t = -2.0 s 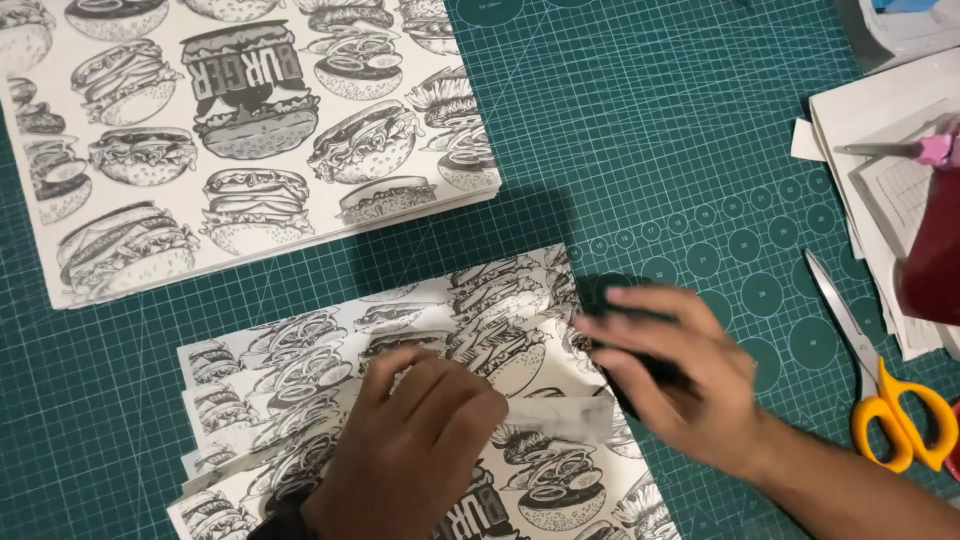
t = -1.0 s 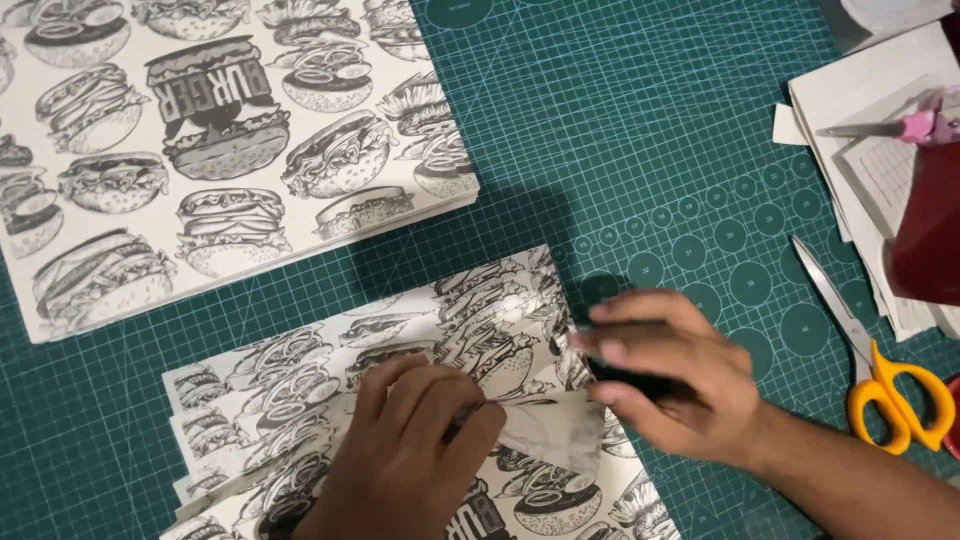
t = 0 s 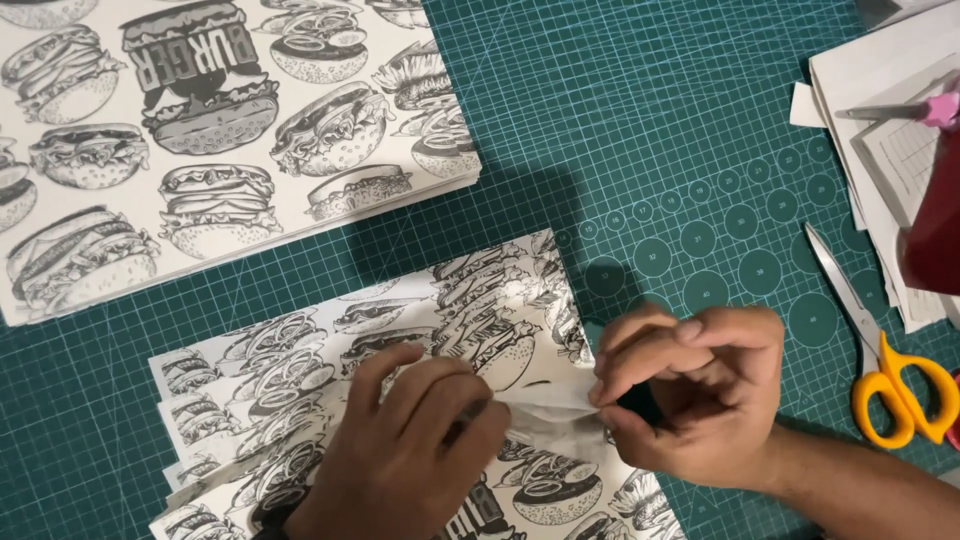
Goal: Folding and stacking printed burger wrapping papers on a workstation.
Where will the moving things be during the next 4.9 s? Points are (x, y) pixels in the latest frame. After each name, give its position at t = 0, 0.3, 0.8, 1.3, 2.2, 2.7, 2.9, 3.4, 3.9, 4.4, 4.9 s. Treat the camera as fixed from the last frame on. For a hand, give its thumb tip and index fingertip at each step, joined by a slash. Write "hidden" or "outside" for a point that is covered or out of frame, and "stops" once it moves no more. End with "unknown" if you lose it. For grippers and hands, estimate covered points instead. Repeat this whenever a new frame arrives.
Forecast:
fanned stack of burger-print wrapping papers: (413, 426) (417, 439) (419, 436) (417, 433) (413, 427) (413, 426) (414, 427) (409, 429) (409, 432) (413, 438) (412, 448)
left hand: (512, 410)/(498, 414) (509, 413)/(503, 421) (499, 406)/(503, 397) (503, 414)/(500, 421) (509, 405)/(499, 415) (509, 406)/(507, 404) (504, 407)/(501, 413) (513, 415)/(504, 410) (495, 402)/(496, 419) (497, 404)/(488, 431) (520, 422)/(502, 427)
right hand: (595, 403)/(687, 346) (565, 366)/(576, 305) (569, 389)/(586, 359) (571, 357)/(572, 310) (585, 383)/(624, 310) (569, 360)/(573, 304) (563, 368)/(573, 326) (565, 364)/(583, 316) (570, 359)/(584, 322) (562, 359)/(581, 313) (570, 348)/(580, 308)

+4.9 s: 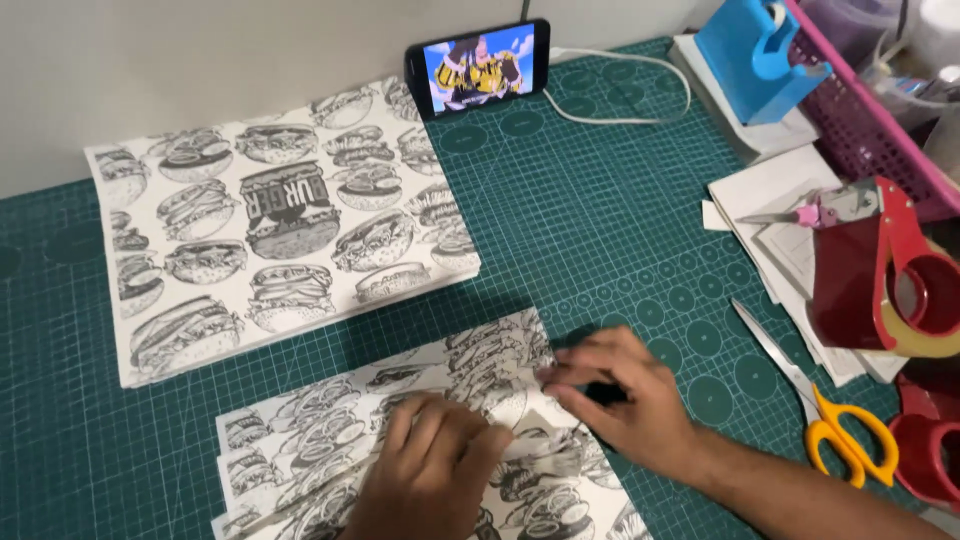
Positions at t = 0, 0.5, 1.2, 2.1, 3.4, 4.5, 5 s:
left hand: (517, 440)/(504, 446) (541, 506)/(505, 439) (516, 448)/(496, 440) (498, 446)/(498, 433) (491, 436)/(499, 442) (498, 436)/(491, 447) (504, 438)/(493, 446)
right hand: (554, 392)/(557, 356) (553, 392)/(560, 351) (588, 403)/(592, 401) (553, 406)/(562, 387) (550, 403)/(556, 362) (553, 399)/(552, 364) (578, 395)/(566, 376)

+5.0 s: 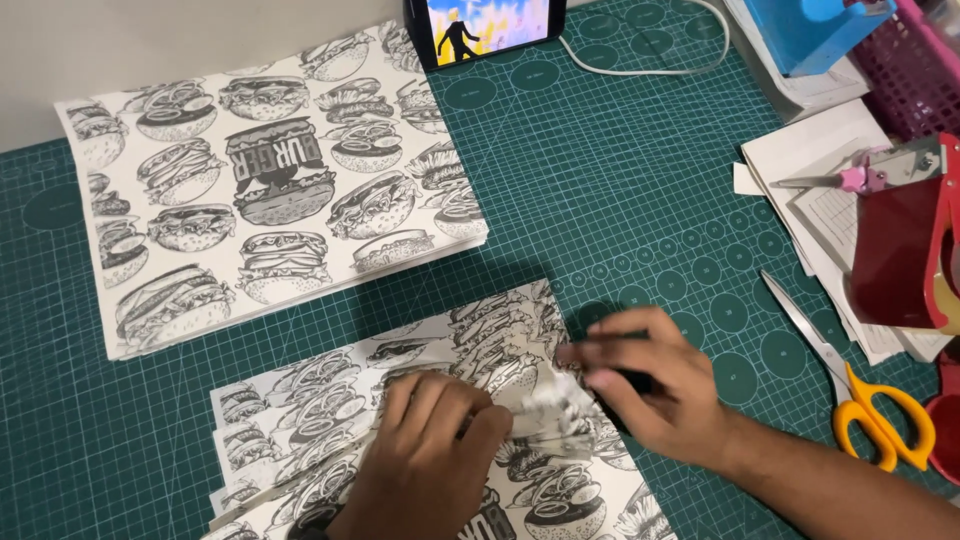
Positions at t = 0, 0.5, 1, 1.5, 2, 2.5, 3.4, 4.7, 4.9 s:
left hand: (510, 417)/(499, 426) (515, 419)/(497, 422) (507, 408)/(496, 428) (508, 416)/(501, 422) (505, 421)/(505, 407) (523, 421)/(503, 403) (512, 412)/(502, 417) (501, 409)/(499, 430) (500, 409)/(504, 431)
right hand: (591, 374)/(579, 353) (596, 400)/(594, 385) (559, 381)/(560, 355) (595, 369)/(592, 353) (580, 404)/(601, 381) (573, 392)/(587, 372) (577, 393)/(614, 346) (566, 376)/(569, 351) (564, 379)/(571, 350)

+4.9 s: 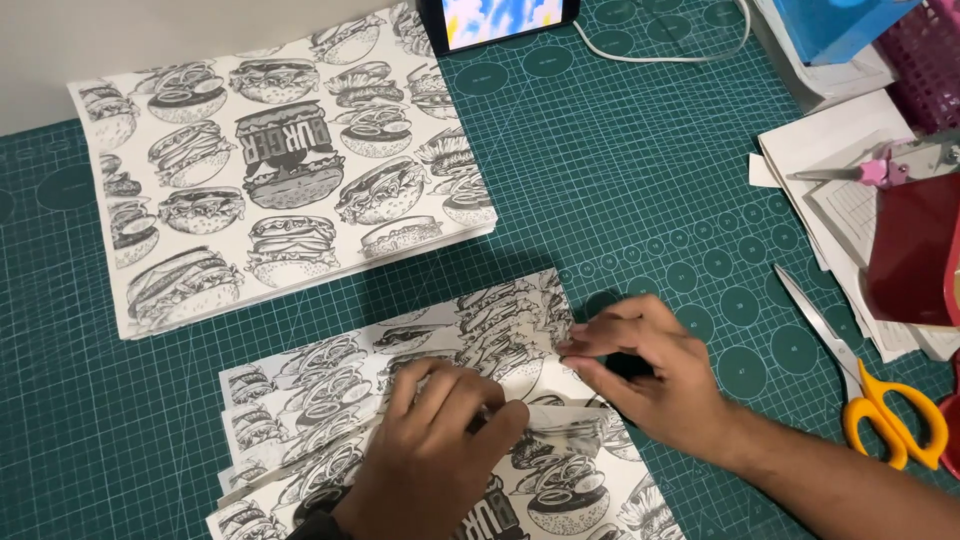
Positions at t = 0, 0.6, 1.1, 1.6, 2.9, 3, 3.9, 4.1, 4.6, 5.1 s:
left hand: (507, 398)/(510, 419) (518, 403)/(504, 422) (518, 402)/(510, 416) (501, 400)/(513, 401) (513, 406)/(514, 406) (508, 398)/(512, 414) (513, 402)/(519, 406) (505, 400)/(513, 409) (507, 399)/(511, 417) (524, 411)/(517, 412)
right hand: (571, 370)/(579, 341) (573, 363)/(577, 332) (583, 363)/(587, 330) (583, 386)/(592, 363) (567, 370)/(571, 331) (565, 370)/(572, 346) (576, 373)/(581, 351) (583, 406)/(599, 383) (572, 376)/(575, 347) (596, 361)/(599, 341)

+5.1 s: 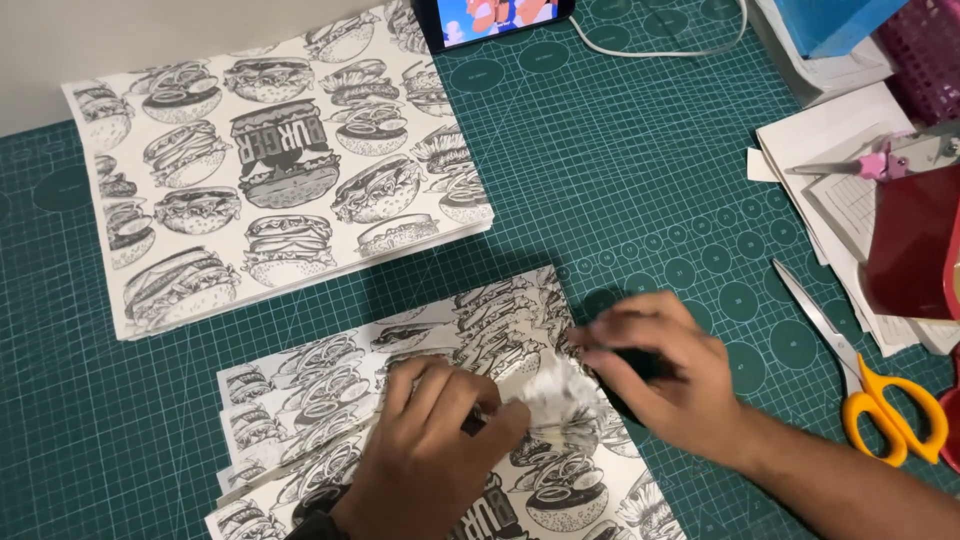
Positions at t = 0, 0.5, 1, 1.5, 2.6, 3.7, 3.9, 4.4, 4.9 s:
left hand: (522, 407)/(514, 409) (499, 393)/(512, 403) (487, 398)/(507, 402) (497, 396)/(514, 405) (516, 412)/(513, 415) (524, 404)/(508, 415) (511, 400)/(509, 416) (513, 399)/(508, 413) (491, 394)/(508, 408)
right hand: (593, 357)/(596, 337) (576, 377)/(583, 359) (578, 399)/(587, 388) (584, 408)/(615, 381) (595, 375)/(597, 352) (574, 363)/(572, 334) (571, 372)/(574, 345) (570, 365)/(575, 339) (585, 393)/(593, 380)

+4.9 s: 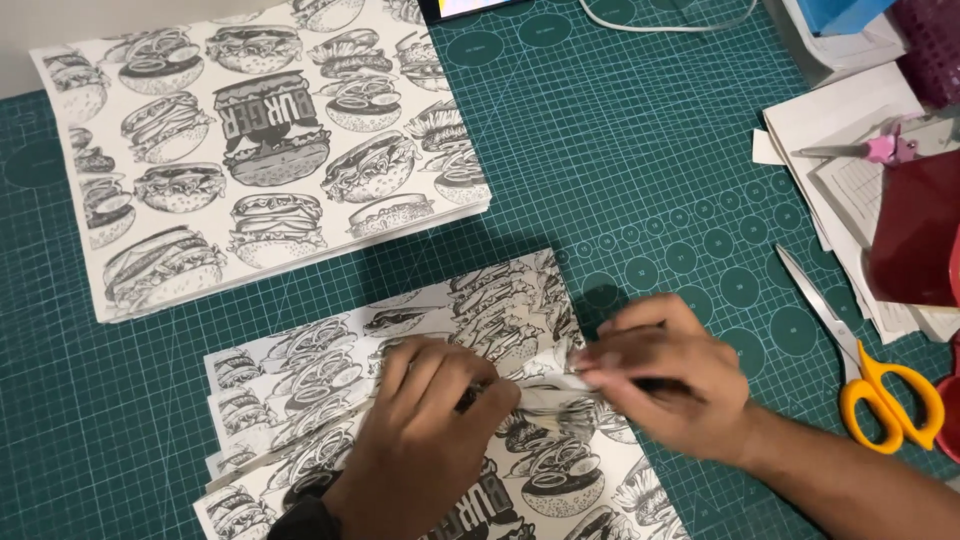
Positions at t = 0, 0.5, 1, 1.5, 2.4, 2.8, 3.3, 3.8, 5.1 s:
left hand: (489, 381)/(506, 395) (517, 393)/(515, 383) (492, 383)/(508, 402) (490, 384)/(505, 391) (513, 390)/(506, 397) (482, 388)/(505, 395) (499, 384)/(508, 383) (495, 383)/(506, 392) (489, 385)/(506, 392)
right hand: (585, 380)/(595, 367) (570, 361)/(581, 336) (565, 354)/(571, 329) (599, 360)/(609, 345) (569, 355)/(578, 315) (594, 357)/(605, 331) (573, 368)/(589, 342) (580, 366)/(601, 311) (589, 349)/(592, 332)

